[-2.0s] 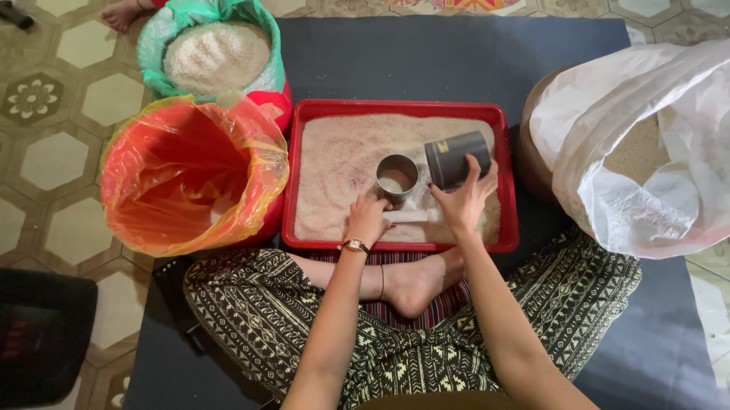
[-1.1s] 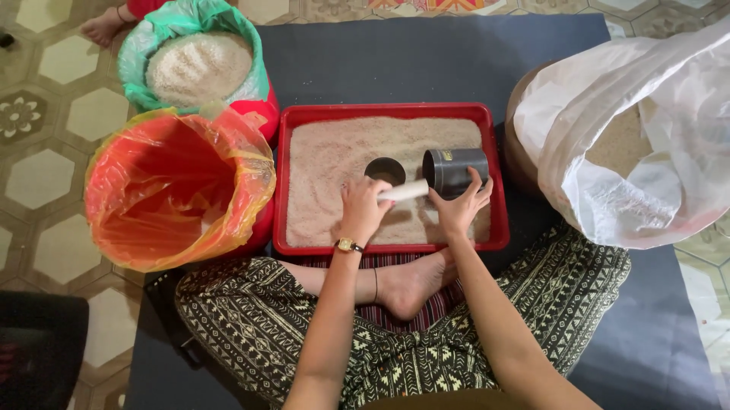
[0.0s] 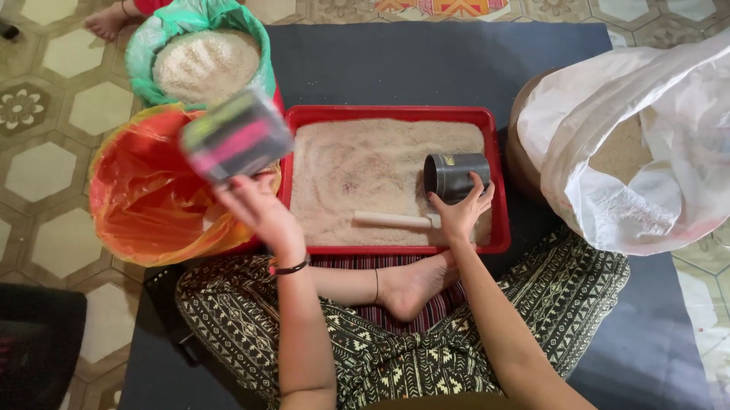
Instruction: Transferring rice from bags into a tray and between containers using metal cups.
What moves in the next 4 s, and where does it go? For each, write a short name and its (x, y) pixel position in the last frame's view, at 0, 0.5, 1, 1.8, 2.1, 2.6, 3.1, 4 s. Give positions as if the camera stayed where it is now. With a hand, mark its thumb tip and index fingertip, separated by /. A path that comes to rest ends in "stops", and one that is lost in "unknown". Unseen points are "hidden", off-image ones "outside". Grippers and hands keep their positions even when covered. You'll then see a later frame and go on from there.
small steel cup with handle: (237, 138) (158, 163) (331, 158) (372, 172) (380, 180) (388, 184) stops
large dark metal cup with yellow label: (457, 177) (454, 176) (459, 167) (434, 177) (454, 170) (427, 139) (427, 141) (464, 184)
pale leveling stick: (391, 220) (391, 220) (391, 220) (391, 220) (391, 220) (391, 220) (397, 223) (394, 193)
left hand: (237, 172)/(226, 166) (175, 207)/(188, 199) (324, 172)/(323, 171) (363, 178)/(361, 178) (384, 201)/(383, 197) (380, 219)/(377, 213) (380, 230)/(383, 215) (380, 202)/(381, 188)
right hand: (431, 195)/(471, 174) (427, 195)/(468, 174) (431, 188)/(473, 166) (422, 195)/(462, 171) (439, 189)/(484, 166) (409, 182)/(442, 137) (415, 182)/(434, 139) (441, 207)/(477, 179)

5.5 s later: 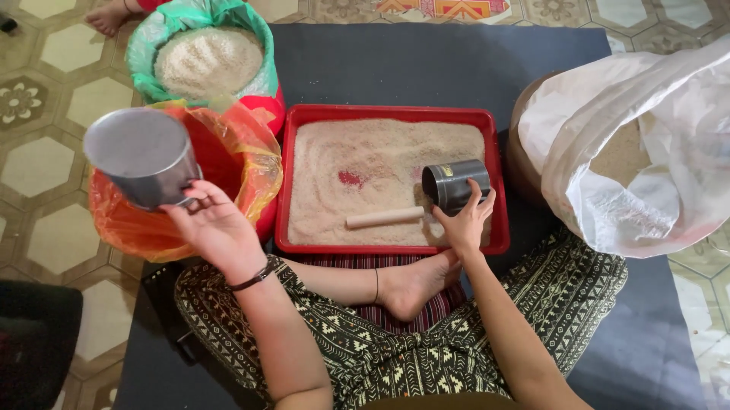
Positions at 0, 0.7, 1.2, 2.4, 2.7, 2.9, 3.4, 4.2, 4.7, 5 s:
small steel cup with handle: (144, 157) (297, 124) (338, 166) (396, 178) (389, 175) (393, 173) stops
large dark metal cup with yellow label: (456, 184) (458, 181) (457, 149) (455, 147) (443, 138) (436, 134) (451, 144) (467, 183) stops
pale leveling stick: (384, 218) (384, 218) (384, 218) (384, 218) (384, 218) (384, 218) (384, 218) (421, 148) (427, 174) (409, 197)
left hand: (167, 202)/(179, 195) (268, 158)/(276, 153) (333, 172)/(333, 177) (398, 200)/(396, 197) (391, 195)/(395, 190) (396, 200)/(405, 189) (394, 203)/(392, 195) (400, 159)/(400, 146) (397, 182)/(403, 170) (396, 199)/(401, 181)
right hand: (432, 207)/(470, 180) (431, 202)/(470, 174) (428, 167)/(466, 138) (433, 184)/(473, 145) (423, 177)/(459, 136) (422, 176)/(449, 133) (434, 181)/(461, 141) (442, 206)/(479, 178) stops

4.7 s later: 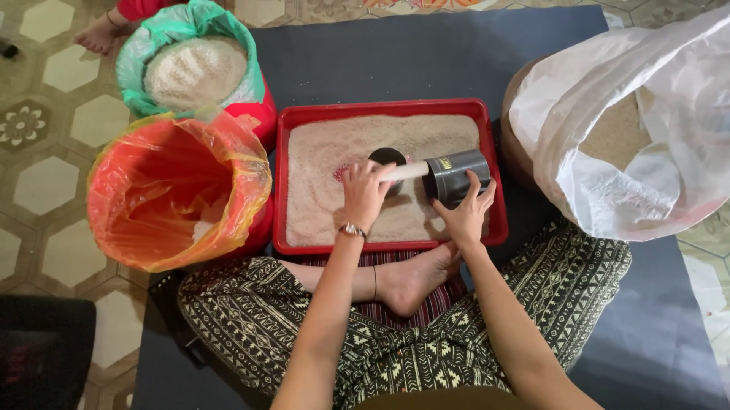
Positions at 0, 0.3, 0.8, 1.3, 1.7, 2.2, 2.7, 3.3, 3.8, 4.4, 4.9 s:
small steel cup with handle: (387, 170) (387, 170) (373, 175) (317, 139) (180, 158) (141, 167) (307, 150) (396, 186) (347, 193) (373, 183) (394, 180)
large dark metal cup with yellow label: (457, 177) (457, 179) (457, 179) (459, 178) (459, 179) (459, 179) (457, 180) (457, 179) (460, 181) (437, 187) (452, 153)
pale leveling stick: (397, 173) (359, 201) stops
left hand: (391, 178)/(395, 166) (389, 195)/(393, 178) (380, 192)/(378, 191) (321, 166)/(318, 168) (177, 190)/(176, 183) (154, 214)/(173, 209) (283, 159)/(289, 158) (399, 197)/(396, 197) (351, 194)/(347, 196) (374, 192)/(371, 191) (393, 198)/(397, 195)
right hand: (433, 201)/(469, 170) (434, 202)/(469, 172) (434, 203)/(470, 172) (436, 204)/(472, 172) (436, 203)/(473, 172) (435, 203)/(472, 171) (434, 203)/(471, 173) (435, 204)/(471, 173) (432, 202)/(472, 176) (415, 206)/(458, 181) (428, 186)/(474, 154)

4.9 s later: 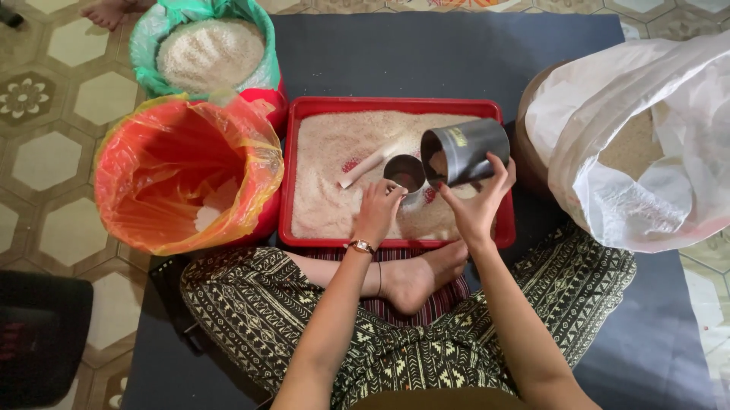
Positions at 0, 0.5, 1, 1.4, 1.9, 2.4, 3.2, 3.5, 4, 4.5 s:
small steel cup with handle: (404, 178) (409, 179) (408, 179) (408, 179) (408, 179) (408, 179) (394, 179) (376, 175) (292, 130) (196, 151)
large dark metal cup with yellow label: (465, 153) (446, 140) (473, 177) (476, 176) (479, 176) (474, 174) stops
pale leveling stick: (367, 165) (367, 165) (367, 165) (376, 158) (404, 135) (413, 175) (410, 215) stops
left hand: (401, 196)/(405, 193) (402, 196)/(406, 189) (402, 190)/(398, 180) (375, 169)/(365, 162) (397, 148)/(392, 135) (402, 180)/(406, 169) (397, 201)/(398, 194) (378, 187)/(378, 182) (289, 161)/(289, 158) (186, 190)/(201, 191)
right hand: (439, 185)/(488, 155) (430, 183)/(452, 146) (448, 203)/(485, 174) stops

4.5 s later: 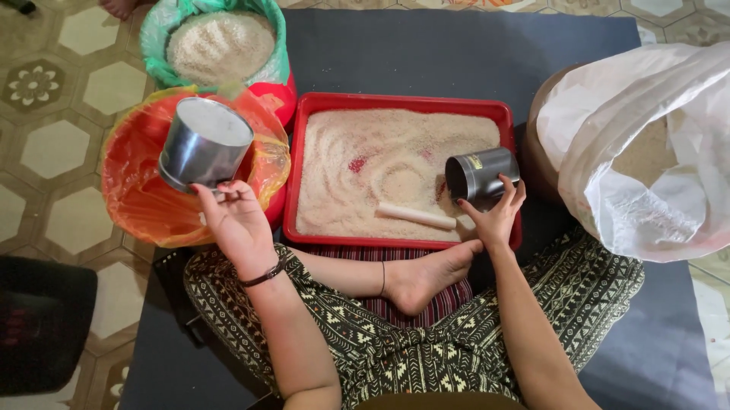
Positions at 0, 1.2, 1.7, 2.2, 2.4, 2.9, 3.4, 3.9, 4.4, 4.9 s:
small steel cup with handle: (206, 145) (328, 137) (342, 170) (354, 165) (355, 167) (380, 170) (376, 158) (405, 166) (399, 166) (399, 166)
large dark metal cup with yellow label: (481, 175) (481, 175) (479, 174) (479, 134) (476, 136) (437, 177) (455, 169) (470, 157) (452, 127) (469, 158)
left hand: (196, 183)/(210, 185) (299, 154)/(307, 154) (351, 179)/(346, 183) (367, 185)/(363, 185) (368, 186)/(363, 185) (392, 190)/(386, 190) (381, 173)/(376, 174) (405, 194)/(409, 184) (415, 204)/(412, 193) (420, 217)/(420, 207)
right hand: (457, 202)/(500, 177) (457, 203)/(500, 177) (455, 202)/(497, 173) (462, 171)/(473, 135) (460, 173)/(467, 134) (413, 203)/(450, 172) (450, 180)/(487, 173) (447, 180)/(497, 166) (427, 167)/(464, 140) (447, 192)/(476, 164)

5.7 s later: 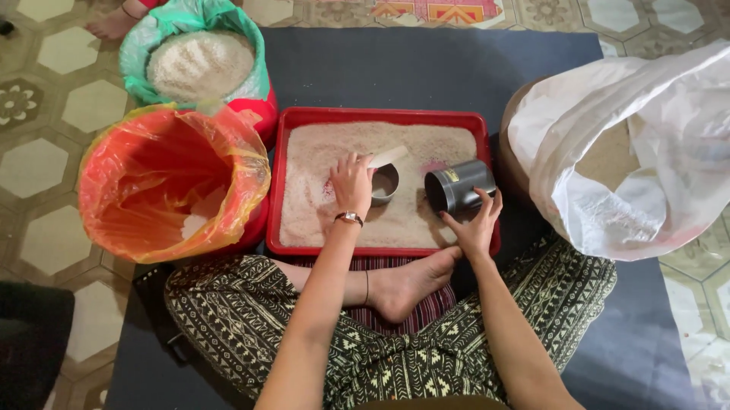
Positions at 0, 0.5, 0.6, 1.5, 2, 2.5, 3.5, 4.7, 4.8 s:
small steel cup with handle: (381, 182) (381, 182) (381, 182) (355, 161) (210, 152) (156, 167) (337, 151) (384, 178) (390, 178)
large dark metal cup with yellow label: (460, 188) (461, 187) (460, 187) (460, 186) (460, 187) (460, 187) (462, 184) (447, 166) (448, 158)
pale leveling stick: (382, 159) (389, 201) (391, 207) (381, 213) stops
left hand: (374, 169)/(373, 159) (382, 207)/(382, 197) (384, 210)/(384, 199) (361, 180)/(361, 179) (219, 187)/(215, 185) (161, 207)/(182, 201) (320, 165)/(320, 160) (386, 199)/(384, 195) (393, 201)/(391, 194)
right hand: (439, 215)/(474, 189) (440, 216)/(476, 190) (440, 215)/(475, 189) (440, 214)/(476, 190) (439, 213)/(476, 191) (440, 214)/(477, 191) (438, 209)/(476, 182) (430, 185)/(475, 162) (428, 185)/(473, 156)

